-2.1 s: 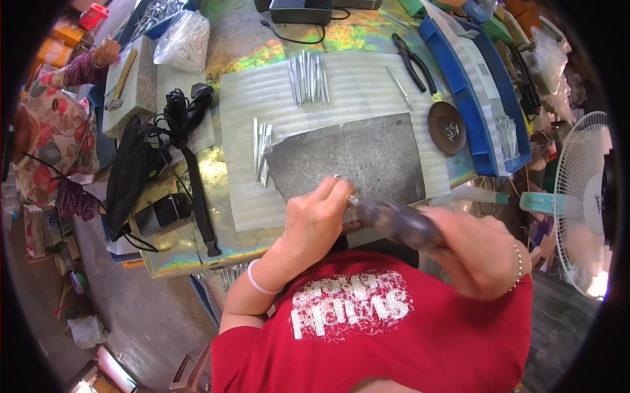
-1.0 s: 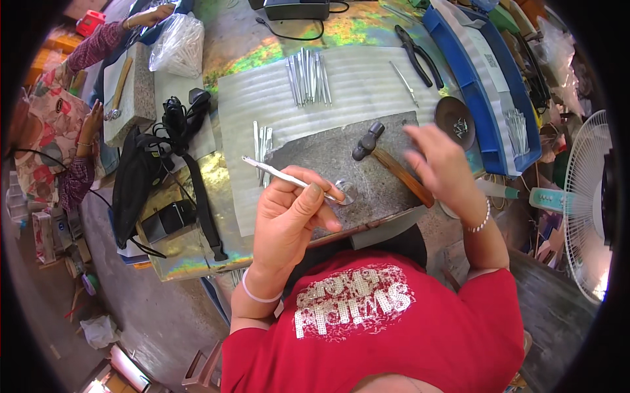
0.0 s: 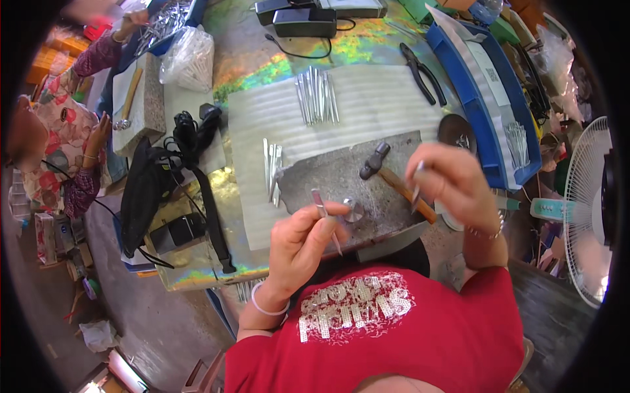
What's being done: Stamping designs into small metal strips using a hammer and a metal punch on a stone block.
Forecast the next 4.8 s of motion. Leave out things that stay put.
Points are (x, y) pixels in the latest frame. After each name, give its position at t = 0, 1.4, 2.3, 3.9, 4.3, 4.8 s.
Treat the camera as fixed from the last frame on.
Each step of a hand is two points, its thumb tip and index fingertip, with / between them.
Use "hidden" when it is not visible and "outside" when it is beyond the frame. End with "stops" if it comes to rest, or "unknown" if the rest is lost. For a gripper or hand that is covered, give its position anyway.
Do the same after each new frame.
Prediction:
ball-peen hammer with wooden handle: (396, 184) (396, 184) (396, 184) (393, 178) (404, 198) (404, 205)
thin silver metal strip: (326, 220) (351, 246) (361, 252) (316, 211) (318, 211) (322, 212)
thin silver metal strip: (417, 187) (357, 237) (369, 241) (407, 100) stops
left hand: (334, 223)/(340, 206) (356, 224)/(352, 225) (372, 236)/(362, 233) (342, 215)/(341, 210) (339, 212)/(338, 206) (341, 214)/(343, 210)
right hand: (415, 174)/(413, 173) (355, 197)/(365, 207) (371, 202)/(377, 211) (406, 201)/(405, 174) (411, 213)/(409, 189) (407, 219)/(406, 197)

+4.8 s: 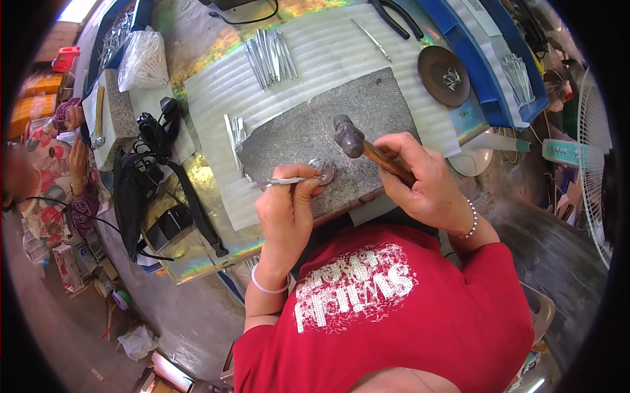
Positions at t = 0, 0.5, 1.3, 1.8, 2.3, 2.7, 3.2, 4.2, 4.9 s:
ball-peen hammer with wooden handle: (378, 158) (331, 209) (488, 306) (377, 131) stops
thin silver metal strip: (287, 181) (307, 182) (340, 185) (249, 189) (298, 197) (324, 224) (320, 235) (330, 232) (331, 231)
left hand: (310, 179)/(311, 174) (336, 203)/(335, 179) (329, 182)/(330, 177) (277, 193)/(285, 188) (300, 189)/(309, 185) (325, 243)/(320, 224) (323, 241)/(323, 235) (333, 239)/(331, 232) (332, 231)/(329, 226)
right hand: (386, 174)/(379, 148) (331, 219)/(315, 207) (443, 294)/(447, 257) (394, 153)/(380, 118) (330, 199)/(325, 175) (324, 209)/(322, 201) (309, 221)/(308, 215) (319, 221)/(319, 219) (339, 186)/(330, 181)

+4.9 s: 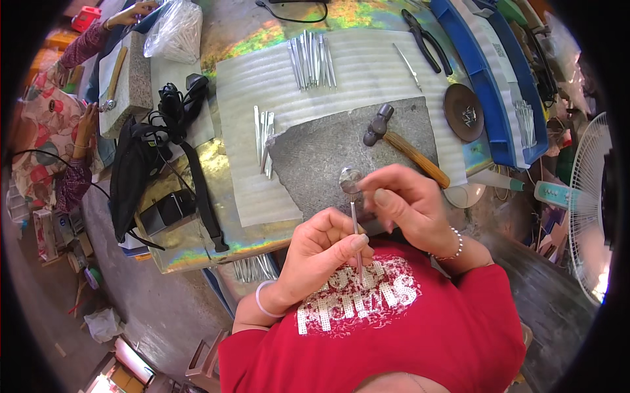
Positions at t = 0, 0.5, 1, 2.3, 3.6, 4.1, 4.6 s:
ball-peen hammer with wooden handle: (406, 149) (406, 149) (406, 149) (406, 149) (400, 146) (448, 147) (467, 115)
thin silver metal strip: (356, 239) (354, 243) (350, 64) (334, 64) hidden hidden hidden
left hand: (358, 239)/(354, 234) (355, 243)/(349, 232) (257, 208)/(260, 186) (266, 200)/(264, 184) (253, 146)/(251, 136) (241, 142)/(236, 140) (235, 151)/(231, 132)
right hand: (375, 197)/(366, 191) (369, 250)/(361, 237) (369, 93)/(370, 80) (340, 75)/(350, 78) (417, 172)/(413, 140) (448, 160)/(453, 144) (466, 125)/(472, 125)

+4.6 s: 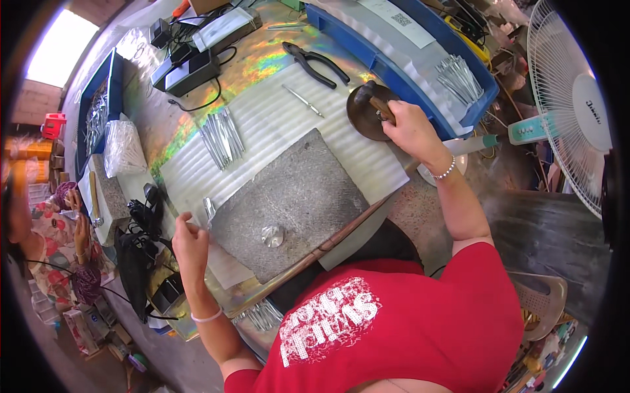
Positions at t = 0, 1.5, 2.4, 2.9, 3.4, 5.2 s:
ball-peen hammer with wooden handle: (383, 110) (290, 230) (282, 264) (300, 216) (308, 204) (303, 208)
thin silver metal strip: hidden (240, 263) (243, 265) (230, 266) (249, 251) (249, 249)
left hand: (199, 233)/(191, 219) (245, 268)/(250, 257) (246, 268)/(254, 258) (240, 268)/(241, 262) (269, 243)/(269, 241) (268, 243)/(269, 240)
right hand: (386, 120)/(393, 116) (279, 261)/(279, 255) (268, 269)/(261, 257) (295, 235)/(292, 221) (300, 222)/(295, 211) (295, 226)/(293, 212)

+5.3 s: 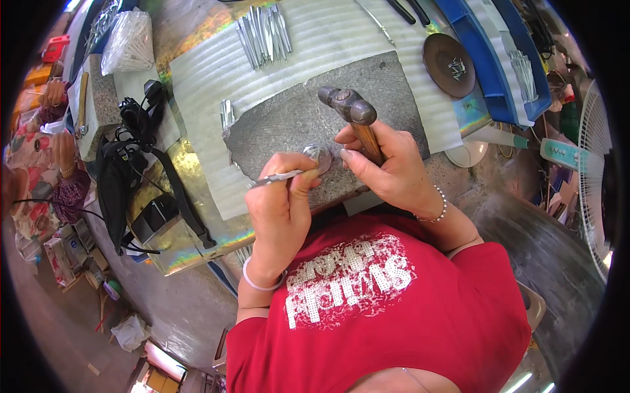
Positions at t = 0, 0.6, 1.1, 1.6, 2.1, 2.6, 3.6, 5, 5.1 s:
ball-peen hammer with wooden handle: (365, 137) (355, 216) (409, 200) (399, 221) (459, 238) (419, 158) (361, 128) stops
thin silver metal strip: (375, 22) (375, 22) (375, 22) (375, 22) (375, 22) (375, 22) (369, 8) (326, 199) (326, 200)
thin silver metal strip: (283, 177) (312, 177) (337, 177) (337, 174) (337, 171) (253, 167) (256, 192) (319, 203) (319, 204)
left hand: (310, 170)/(312, 167) (336, 192)/(332, 169) (318, 178)/(323, 170) (319, 178)/(326, 169) (319, 173)/(322, 168) (287, 176)/(298, 177) (284, 192)/(283, 176) (321, 222)/(315, 211) (322, 222)/(316, 212)
right hand: (347, 155)/(346, 137) (340, 227)/(332, 203) (410, 227)/(396, 182) (415, 239)/(385, 208) (449, 266)/(444, 234) (425, 184)/(417, 134) (372, 11)/outside (319, 212)/(320, 199) (321, 212)/(320, 200)

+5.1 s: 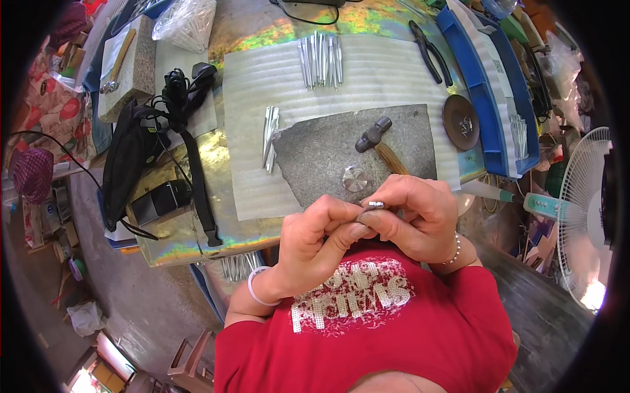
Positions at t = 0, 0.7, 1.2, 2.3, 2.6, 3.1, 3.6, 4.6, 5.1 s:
ball-peen hammer with wooden handle: (389, 157) (389, 157) (389, 157) (389, 157) (389, 157) (389, 157) (391, 159) (380, 215) (441, 228)
thin silver metal strip: (377, 204) (368, 204) (353, 217) (443, 92) (421, 90) stops
thin silver metal strip: (362, 210) (358, 210) (343, 229) (309, 193) (314, 189) (320, 177) (317, 177) (347, 189) (363, 195)
left hand: (362, 226)/(359, 217) (359, 227)/(357, 220) (351, 212)/(348, 210) (327, 204)/(315, 188) (327, 199)/(323, 195) (344, 184)/(342, 177) (340, 180)/(339, 176) (363, 209)/(367, 187) (353, 190)/(361, 187)
right hand: (368, 215)/(370, 204) (361, 218)/(368, 209) (353, 177)/(363, 188) (438, 55)/(435, 66) (408, 59)/(413, 59) (408, 183)/(415, 152) (405, 191)/(408, 160) (379, 229)/(379, 209) (441, 244)/(442, 206)

